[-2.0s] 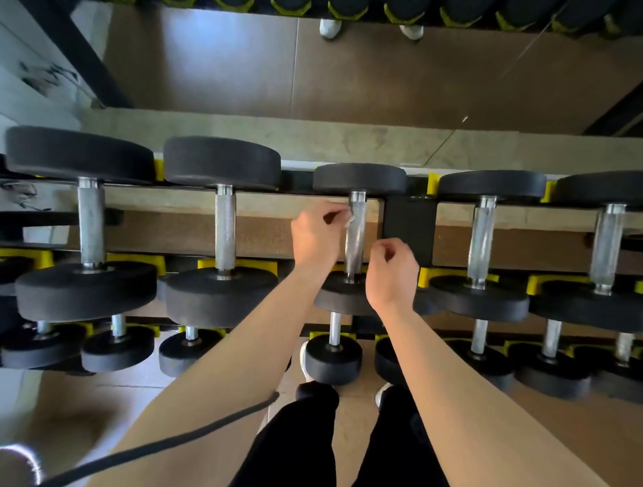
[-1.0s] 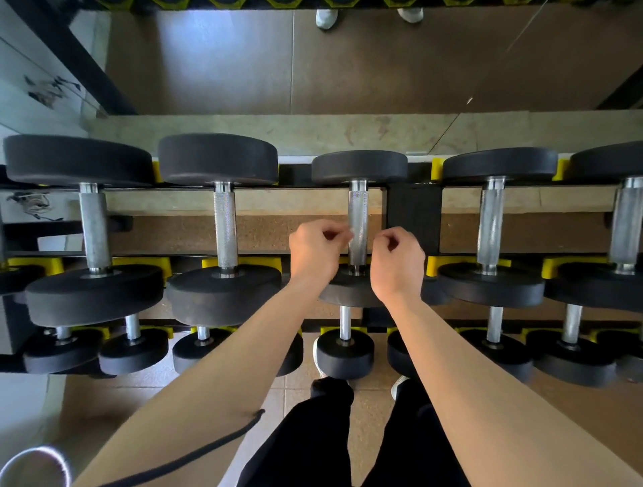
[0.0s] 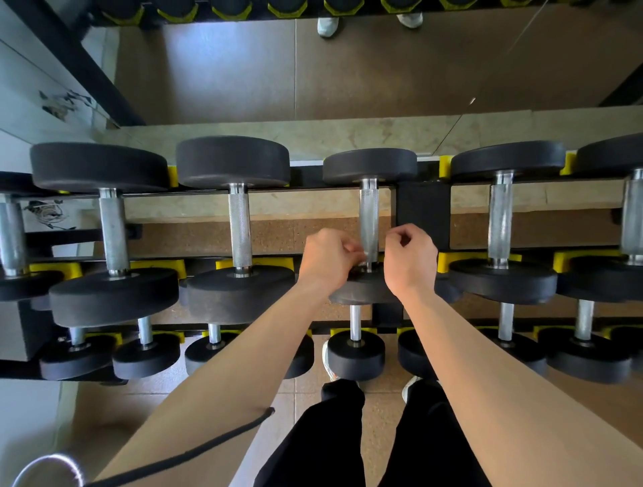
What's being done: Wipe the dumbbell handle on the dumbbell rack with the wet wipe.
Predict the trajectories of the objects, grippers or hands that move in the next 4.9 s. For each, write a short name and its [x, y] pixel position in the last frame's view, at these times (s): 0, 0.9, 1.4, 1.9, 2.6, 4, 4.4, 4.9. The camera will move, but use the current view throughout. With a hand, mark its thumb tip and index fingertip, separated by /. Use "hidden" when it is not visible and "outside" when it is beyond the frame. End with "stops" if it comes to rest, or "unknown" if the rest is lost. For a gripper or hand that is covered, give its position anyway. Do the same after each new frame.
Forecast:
small white wet wipe: [364, 254] [373, 231] [371, 249] [377, 244] [367, 197] [363, 238] [364, 239] [362, 209]
left hand: [362, 252]/[360, 248] [371, 229]/[369, 225] [370, 246]/[362, 243] [375, 249]/[376, 242] [337, 227]/[341, 222] [337, 229]/[342, 227] [337, 226]/[345, 227] [337, 223]/[343, 227]
right hand: [394, 233]/[385, 233] [394, 233]/[385, 234] [395, 232]/[386, 234] [381, 245]/[376, 239] [367, 199]/[369, 192] [367, 235]/[369, 230] [368, 249]/[366, 234] [363, 207]/[365, 204]

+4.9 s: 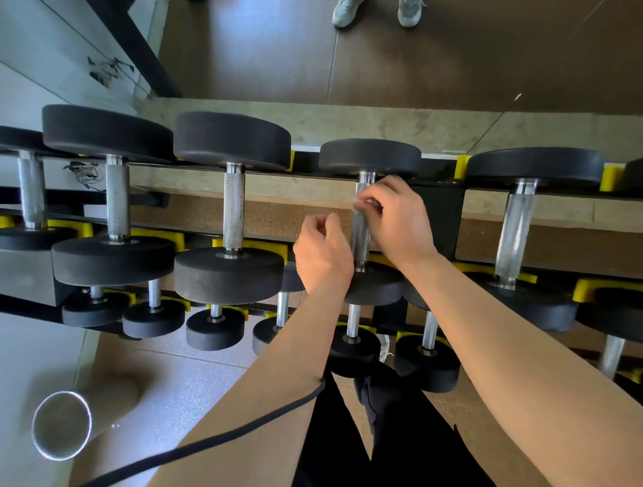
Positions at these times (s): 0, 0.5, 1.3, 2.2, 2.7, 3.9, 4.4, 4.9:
small white wet wipe: [358, 204] [355, 231] [352, 199] [371, 223] [370, 215] [359, 197] [358, 223] [359, 201]
left hand: [329, 216]/[336, 221] [322, 216]/[335, 222] [315, 225]/[330, 229] [321, 218]/[334, 224] [321, 218]/[333, 223] [328, 224]/[336, 224] [349, 217]/[352, 205] [358, 208]/[352, 194]
right hand: [359, 202]/[362, 199] [356, 230]/[361, 225] [351, 202]/[352, 201] [368, 226]/[374, 227] [369, 215]/[373, 218] [363, 205]/[366, 202] [382, 230]/[372, 223] [391, 239]/[381, 233]

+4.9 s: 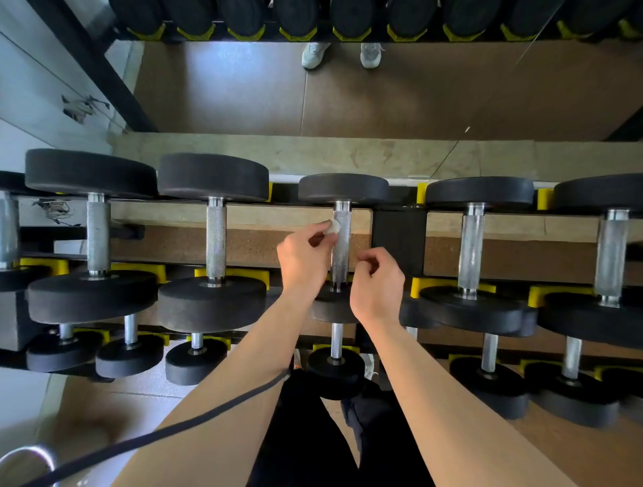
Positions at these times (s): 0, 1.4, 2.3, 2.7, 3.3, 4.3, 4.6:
small white wet wipe: [334, 227] [340, 238] [198, 311] [154, 278] [204, 216] [213, 242] [208, 227]
left hand: [333, 234]/[327, 221] [338, 233]/[335, 233] [199, 308]/[195, 308] [149, 273]/[151, 268] [202, 220]/[205, 215] [209, 236]/[212, 236] [206, 225]/[209, 224]
right hand: [365, 261]/[356, 256] [364, 260]/[357, 261] [264, 285]/[264, 289] [218, 271]/[221, 274] [231, 255]/[229, 256] [231, 258]/[223, 259] [232, 258]/[224, 259]

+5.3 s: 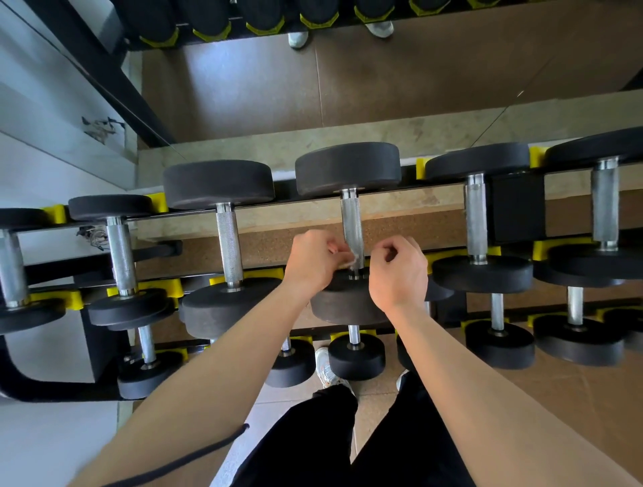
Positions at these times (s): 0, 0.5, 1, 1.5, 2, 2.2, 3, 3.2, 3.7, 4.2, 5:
small white wet wipe: [353, 258] [352, 268] [361, 227] [345, 210] [347, 251] [347, 225] [351, 258] [352, 208] [362, 229] [358, 226] [360, 222]
left hand: [350, 250]/[347, 250] [350, 262]/[345, 262] [344, 234]/[350, 228] [322, 239]/[333, 237] stops
right hand: [384, 247]/[374, 250] [382, 247]/[373, 249] [362, 225]/[361, 220] [348, 219]/[345, 210] [353, 248]/[348, 243] [348, 224]/[348, 220] [358, 254]/[354, 253] [357, 209]/[357, 207] [364, 229]/[364, 225] [358, 223]/[358, 218] [363, 218]/[363, 218]

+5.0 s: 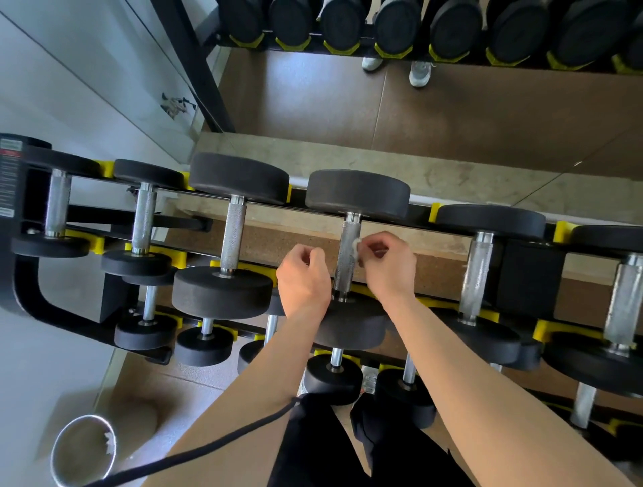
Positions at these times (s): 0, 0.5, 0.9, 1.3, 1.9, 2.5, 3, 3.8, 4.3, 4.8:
small white wet wipe: [356, 247] [356, 246] [351, 275] [342, 285] [342, 260] [345, 232] [348, 231] [335, 284] [343, 247] [349, 277]
left hand: [314, 251]/[323, 258] [313, 251]/[323, 256] [313, 251]/[323, 257] [313, 251]/[323, 256] [342, 259]/[339, 253] [344, 228]/[343, 226] [347, 229]/[345, 224] [338, 280]/[334, 279] [319, 257]/[325, 248] [314, 254]/[318, 249]
right hand: [359, 243]/[359, 243] [359, 240]/[359, 242] [350, 271]/[352, 272] [346, 285]/[347, 283] [341, 256]/[340, 252] [357, 261]/[351, 261] [385, 288]/[369, 286] [382, 287]/[367, 285] [343, 244]/[348, 239] [343, 273]/[350, 277]

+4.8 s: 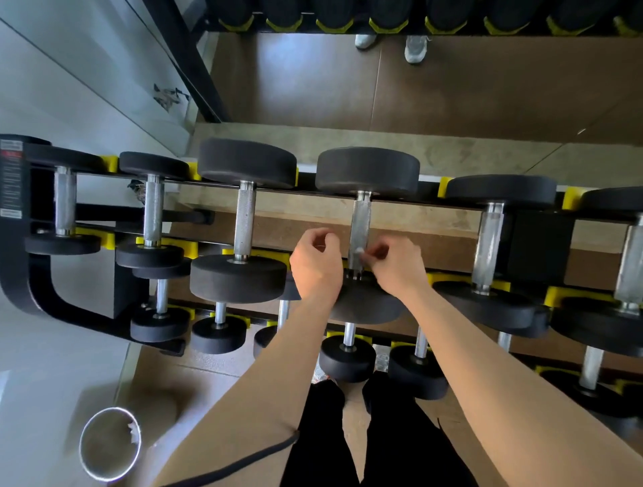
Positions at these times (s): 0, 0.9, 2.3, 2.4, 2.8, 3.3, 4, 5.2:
small white wet wipe: [363, 256] [309, 261] [239, 202] [242, 196] [235, 217] [236, 222] [242, 229] [237, 232]
left hand: [327, 235]/[331, 229] [308, 263]/[309, 258] [237, 200]/[239, 197] [240, 193]/[241, 190] [233, 214]/[236, 212] [234, 217]/[235, 215] [241, 225]/[241, 225] [230, 233]/[232, 230]
right hand: [357, 252]/[364, 256] [309, 263]/[308, 257] [258, 239]/[246, 240] [258, 239]/[247, 240] [265, 246]/[253, 244] [266, 247]/[250, 247] [264, 246]/[252, 249] [230, 234]/[232, 234]

